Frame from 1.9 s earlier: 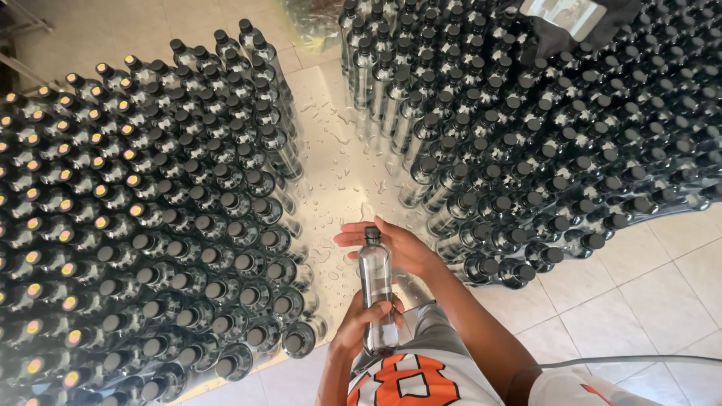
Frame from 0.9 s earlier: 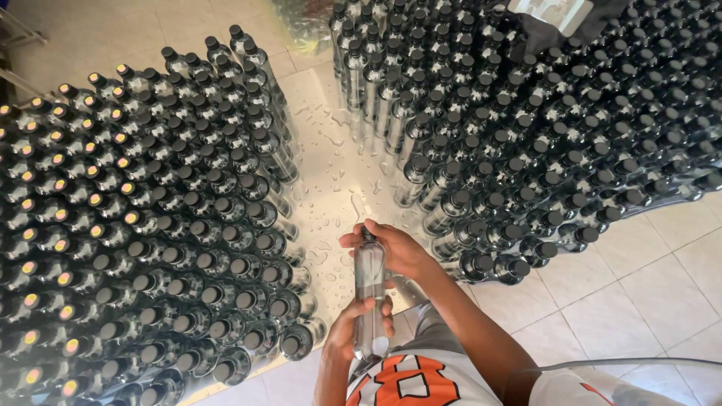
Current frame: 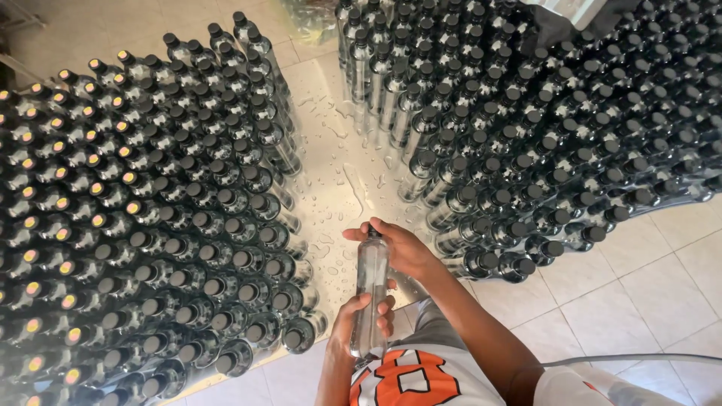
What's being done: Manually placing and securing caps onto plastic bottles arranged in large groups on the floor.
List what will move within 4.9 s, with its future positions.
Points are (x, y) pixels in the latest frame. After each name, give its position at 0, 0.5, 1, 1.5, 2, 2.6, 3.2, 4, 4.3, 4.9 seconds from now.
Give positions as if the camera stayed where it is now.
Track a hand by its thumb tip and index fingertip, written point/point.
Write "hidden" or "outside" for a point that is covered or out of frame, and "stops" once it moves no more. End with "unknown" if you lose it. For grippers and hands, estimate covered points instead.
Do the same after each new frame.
clear plastic bottle with black cap: (370, 291) (375, 278) (365, 256) (308, 182) (279, 170) stops
clear plastic bottle with black cap: hidden hidden hidden hidden hidden (425, 167) (392, 200) (371, 280) stops
left hand: (368, 297)/(392, 286) (384, 298)/(373, 283) (371, 270)/(353, 247) (379, 281)/(336, 250) (371, 285)/(339, 260) (379, 281)/(349, 253) (378, 268)/(354, 242) (385, 269)/(378, 268) (382, 266)/(380, 268) (379, 270)/(376, 266)
right hand: (374, 221)/(367, 234) (376, 227)/(373, 239) (374, 211)/(369, 215) (286, 177)/(294, 159) (285, 165)/(294, 155) (413, 160)/(426, 145) (384, 191)/(398, 185) (350, 214)/(350, 221) (362, 215)/(348, 225) (357, 211)/(345, 222)

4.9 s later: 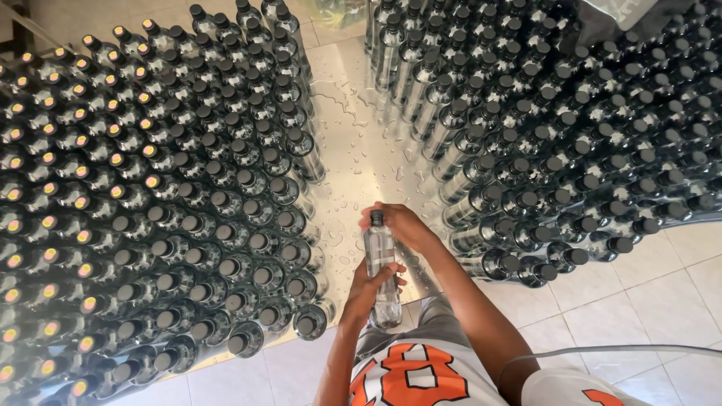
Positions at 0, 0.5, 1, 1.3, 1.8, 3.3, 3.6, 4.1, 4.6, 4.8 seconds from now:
clear plastic bottle with black cap: (382, 271) (381, 273) (384, 276) (382, 272) (383, 276) (386, 286) (386, 280) (388, 292) (386, 285) (391, 263)
left hand: (395, 264)/(391, 260) (392, 264)/(391, 260) (398, 270)/(394, 263) (401, 266)/(388, 260) (406, 269)/(394, 264) (393, 283)/(408, 273) (403, 279)/(398, 274) (387, 284)/(415, 280) (406, 282)/(396, 275) (404, 277)/(381, 255)
right hand: (375, 203)/(361, 212) (379, 201)/(353, 209) (385, 205)/(359, 214) (369, 224)/(373, 216) (377, 215)/(367, 216) (397, 215)/(379, 222) (390, 216)/(379, 222) (404, 217)/(384, 231) (392, 219)/(386, 232) (407, 217)/(397, 228)

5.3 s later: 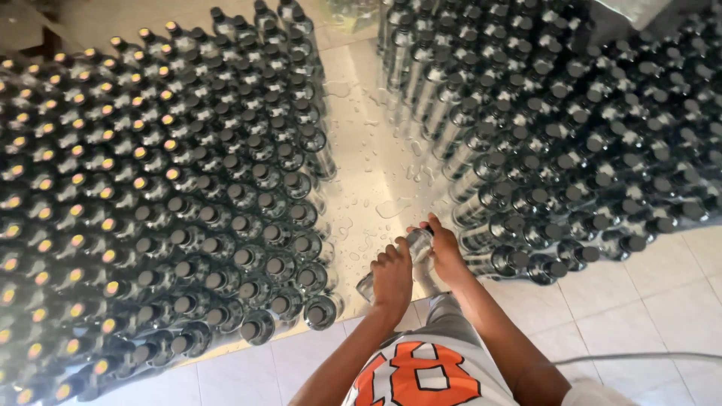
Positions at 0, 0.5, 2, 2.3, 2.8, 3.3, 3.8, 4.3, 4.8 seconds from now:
clear plastic bottle with black cap: (395, 263) (360, 205) (328, 175) stops
clear plastic bottle with black cap: (499, 262) (499, 262) (499, 262) (500, 260) (485, 297) (433, 284) (403, 271) stops
left hand: (400, 264)/(396, 243) (397, 267)/(361, 231) (435, 294)/(431, 274) (473, 295)/(461, 248) (486, 285)/(471, 255) (446, 277)/(435, 268) (417, 249)/(427, 260) (417, 249)/(426, 256) (420, 257)/(422, 247)
right hand: (426, 216)/(414, 224) (343, 196)/(348, 183) (455, 243)/(459, 223) (493, 268)/(505, 252) (471, 295)/(480, 285) (446, 235)/(428, 220) (411, 220)/(393, 229) (400, 204)/(385, 208) (397, 201)/(385, 203)

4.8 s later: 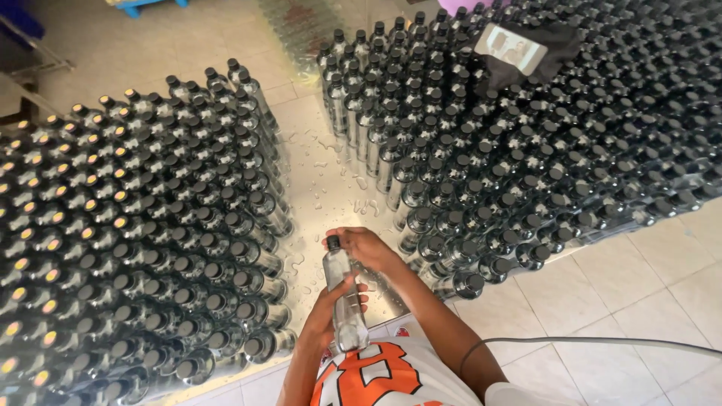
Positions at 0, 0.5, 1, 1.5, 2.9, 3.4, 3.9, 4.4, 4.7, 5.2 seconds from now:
clear plastic bottle with black cap: (344, 295) (345, 291) (347, 298) (346, 299) (347, 300) (351, 309) (350, 312) (346, 308) (350, 307) (360, 306)
left hand: (352, 280)/(359, 272) (364, 286)/(356, 278) (369, 297)/(365, 290) (370, 296)/(359, 285) (372, 296)/(363, 284) (355, 302)/(377, 294) (363, 313)/(375, 298) (355, 304)/(373, 297) (371, 309)/(367, 299) (369, 313)/(360, 288)
right hand: (336, 232)/(328, 234) (348, 223)/(330, 227) (351, 236)/(336, 240) (367, 229)/(334, 230) (359, 236)/(341, 247) (369, 241)/(353, 251) (378, 240)/(344, 246) (369, 246)/(354, 254) (369, 245)/(360, 253) (387, 261)/(382, 263)

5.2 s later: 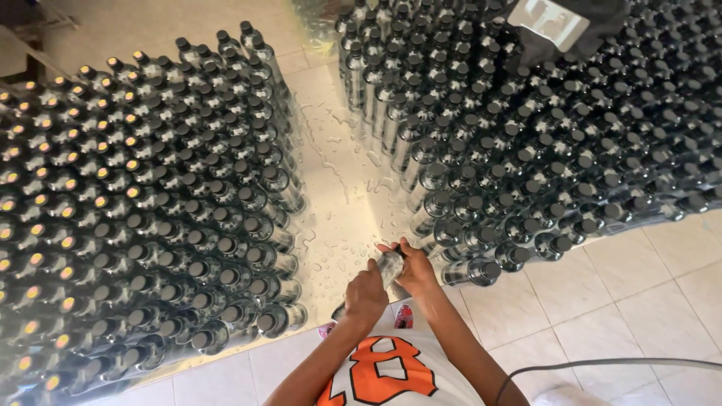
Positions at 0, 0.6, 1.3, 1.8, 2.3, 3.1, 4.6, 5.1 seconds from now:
clear plastic bottle with black cap: (370, 284) (345, 278) (284, 216) (291, 212) stops
clear plastic bottle with black cap: (472, 273) (472, 273) (472, 273) (472, 273) (472, 273) (479, 272) (371, 281) (367, 281)
left hand: (379, 293)/(371, 267) (352, 268)/(350, 254) (347, 287)/(323, 258) (352, 289)/(336, 263) (380, 304)/(380, 290) (399, 297)/(400, 285) (388, 273)/(387, 279) (382, 272)/(383, 277)
right hand: (399, 242)/(394, 243) (381, 230)/(371, 242) (273, 215)/(285, 191) (300, 232)/(301, 208) (360, 248)/(358, 236) (478, 266)/(494, 261) (374, 222)/(360, 224) (373, 225)/(359, 225)

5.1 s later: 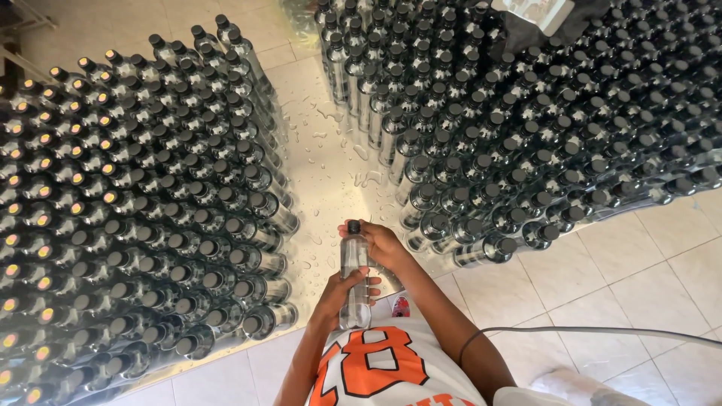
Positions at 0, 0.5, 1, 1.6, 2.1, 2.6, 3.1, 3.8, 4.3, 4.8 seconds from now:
clear plastic bottle with black cap: (354, 276) (351, 274) (334, 269) (336, 279) (347, 283) (346, 274) (348, 270) (350, 271) (351, 279) (351, 279)
left hand: (367, 268)/(369, 272) (364, 270)/(370, 268) (345, 272)/(353, 260) (345, 274)/(358, 268) (356, 279)/(368, 273) (361, 272)/(364, 269) (369, 269)/(360, 266) (370, 275)/(362, 271) (349, 272)/(376, 278) (367, 277)/(373, 277)
right hand: (358, 220)/(345, 221) (353, 226)/(346, 225) (364, 242)/(356, 234) (354, 204)/(333, 207) (351, 212)/(330, 224) (360, 198)/(332, 209) (354, 215)/(355, 213) (361, 212)/(345, 212) (371, 207)/(334, 207) (364, 215)/(348, 222)

